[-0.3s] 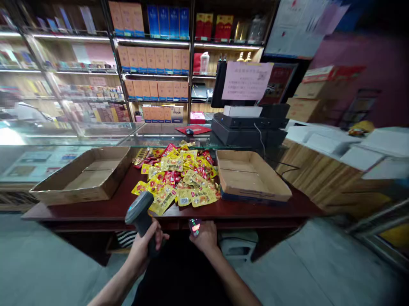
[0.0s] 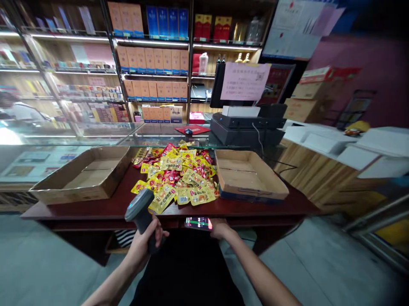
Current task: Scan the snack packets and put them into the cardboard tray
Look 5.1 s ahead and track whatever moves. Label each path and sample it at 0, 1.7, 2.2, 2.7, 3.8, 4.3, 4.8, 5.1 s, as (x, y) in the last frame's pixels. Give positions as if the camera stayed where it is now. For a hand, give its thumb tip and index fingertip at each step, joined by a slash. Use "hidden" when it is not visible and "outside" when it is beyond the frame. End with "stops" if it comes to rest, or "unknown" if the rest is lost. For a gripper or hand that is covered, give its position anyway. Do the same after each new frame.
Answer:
gray barcode scanner: (143, 215) hidden hidden (175, 175) (195, 160) (190, 162) stops
pale yellow snack packet: (171, 162) (171, 162) (171, 162) (171, 162) (172, 154) (174, 147) stops
right hand: (212, 236)/(207, 227) (191, 174)/(190, 164) (183, 110)/(174, 106) (179, 198)/(181, 169) (194, 166)/(193, 158) (187, 167)/(187, 163) stops

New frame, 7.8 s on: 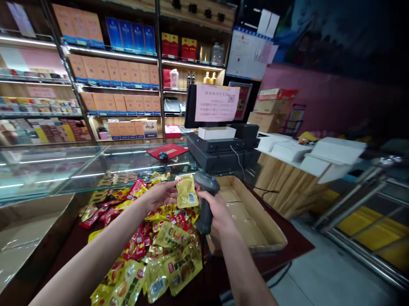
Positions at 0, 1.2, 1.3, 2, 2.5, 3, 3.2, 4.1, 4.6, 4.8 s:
gray barcode scanner: (206, 196) (171, 208) (160, 211) (158, 210) (181, 208) (171, 214) (170, 214) (178, 205) (200, 202) (222, 202)
pale yellow snack packet: (186, 191) (228, 220) stops
bright yellow snack packet: (130, 216) (130, 216) (130, 216) (140, 207) (163, 195) (162, 183) (161, 183) (161, 197) (181, 199) (201, 198)
left hand: (179, 183)/(183, 186) (136, 189)/(142, 189) (129, 194)/(134, 193) (141, 202)/(141, 197) (162, 193)/(157, 196) (161, 183)/(156, 182) (160, 182)/(156, 182) (157, 193)/(153, 194) (172, 189)/(175, 193) (193, 186)/(196, 190)
right hand: (199, 192)/(197, 188) (162, 206)/(163, 202) (152, 209)/(153, 205) (150, 208)/(151, 204) (171, 205)/(171, 202) (159, 220)/(162, 221) (160, 221)/(163, 223) (170, 203)/(171, 201) (192, 197)/(191, 194) (215, 197)/(214, 194)

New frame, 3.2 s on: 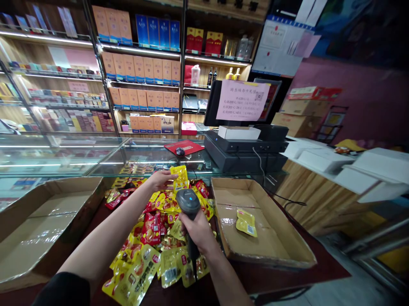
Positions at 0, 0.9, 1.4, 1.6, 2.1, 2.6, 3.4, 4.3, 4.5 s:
gray barcode scanner: (189, 209) (196, 201) (218, 202) (243, 205) (269, 216) (201, 201) (190, 200) (178, 213) (179, 213)
bright yellow snack packet: (180, 178) (178, 191) (197, 196) (216, 198) (242, 218) stops
bright yellow snack packet: hidden hidden hidden hidden hidden hidden (171, 198) (174, 180) (174, 180)
left hand: (179, 177)/(175, 176) (176, 186)/(171, 187) (190, 185)/(193, 189) (211, 185)/(214, 189) (228, 188)/(230, 193) (169, 183)/(172, 187) (178, 196)/(178, 195) (174, 184)/(173, 181) (174, 184)/(173, 181)
right hand: (179, 213)/(181, 217) (189, 198)/(189, 196) (211, 196)/(209, 192) (236, 199)/(234, 196) (261, 207)/(259, 204) (195, 196)/(196, 195) (184, 195)/(184, 192) (166, 216)/(170, 212) (168, 218)/(172, 217)

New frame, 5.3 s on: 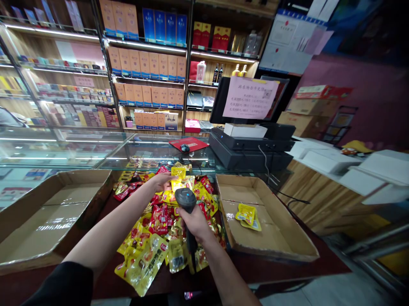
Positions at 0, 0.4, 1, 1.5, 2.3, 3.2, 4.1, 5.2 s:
gray barcode scanner: (187, 206) (190, 202) (254, 202) (304, 226) (187, 195) (199, 192) (202, 196) (188, 209)
bright yellow snack packet: (179, 177) (178, 178) (220, 191) (267, 225) stops
bright yellow snack packet: hidden hidden hidden hidden (172, 193) (183, 190) (181, 180) (181, 179)
left hand: (173, 169)/(176, 169) (179, 179)/(175, 177) (219, 183)/(223, 185) (251, 201)/(253, 204) (156, 196)/(158, 196) (190, 186)/(183, 190) (186, 180)/(182, 178) (182, 178)/(180, 175)
right hand: (178, 209)/(181, 213) (181, 204)/(182, 203) (247, 192)/(240, 190) (294, 213)/(288, 209) (178, 191)/(179, 188) (192, 186)/(191, 183) (196, 191)/(195, 186) (179, 209)/(182, 215)

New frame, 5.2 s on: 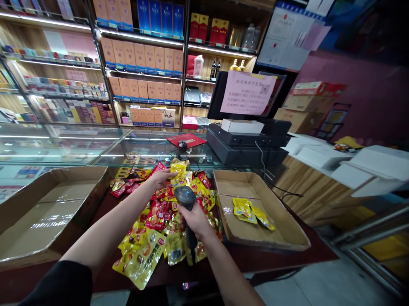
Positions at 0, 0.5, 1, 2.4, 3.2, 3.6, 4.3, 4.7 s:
gray barcode scanner: (186, 203) (188, 202) (205, 194) (220, 199) (191, 197) (176, 196) (201, 194) (200, 197)
bright yellow snack packet: (179, 174) (180, 175) (185, 184) hidden (239, 220) stops
red snack packet: (158, 215) (158, 215) (158, 215) (158, 215) (158, 215) (161, 207) (182, 190) (183, 179)
left hand: (180, 174)/(177, 171) (181, 173)/(179, 171) (186, 181)/(183, 178) (177, 180)/(179, 182) (153, 195)/(156, 197) (166, 195)/(169, 192) (186, 185)/(182, 183) (187, 176)/(183, 176)
right hand: (177, 204)/(180, 209) (179, 203)/(181, 209) (197, 192)/(196, 189) (214, 195)/(211, 189) unknown

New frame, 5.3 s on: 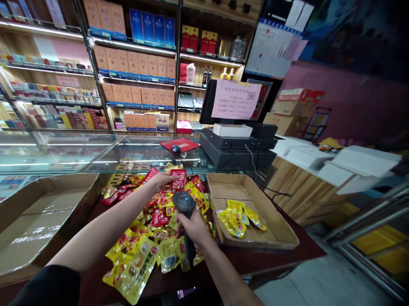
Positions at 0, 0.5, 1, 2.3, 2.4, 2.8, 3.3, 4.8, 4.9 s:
gray barcode scanner: (185, 211) (184, 209) (184, 208) (248, 196) (237, 192) (191, 196) (183, 200) (181, 206) (179, 207)
red snack packet: (178, 179) (176, 180) hidden hidden (251, 208) stops
bright yellow snack packet: hidden hidden hidden hidden hidden (168, 198) (167, 198) (169, 180) (169, 181)
right hand: (176, 213)/(178, 218) (175, 211)/(177, 218) (176, 209)/(177, 215) (243, 189)/(242, 186) (233, 188)/(231, 184) (185, 192)/(185, 190) (177, 195)/(178, 193) (173, 208)/(173, 210) (171, 212)/(172, 215)

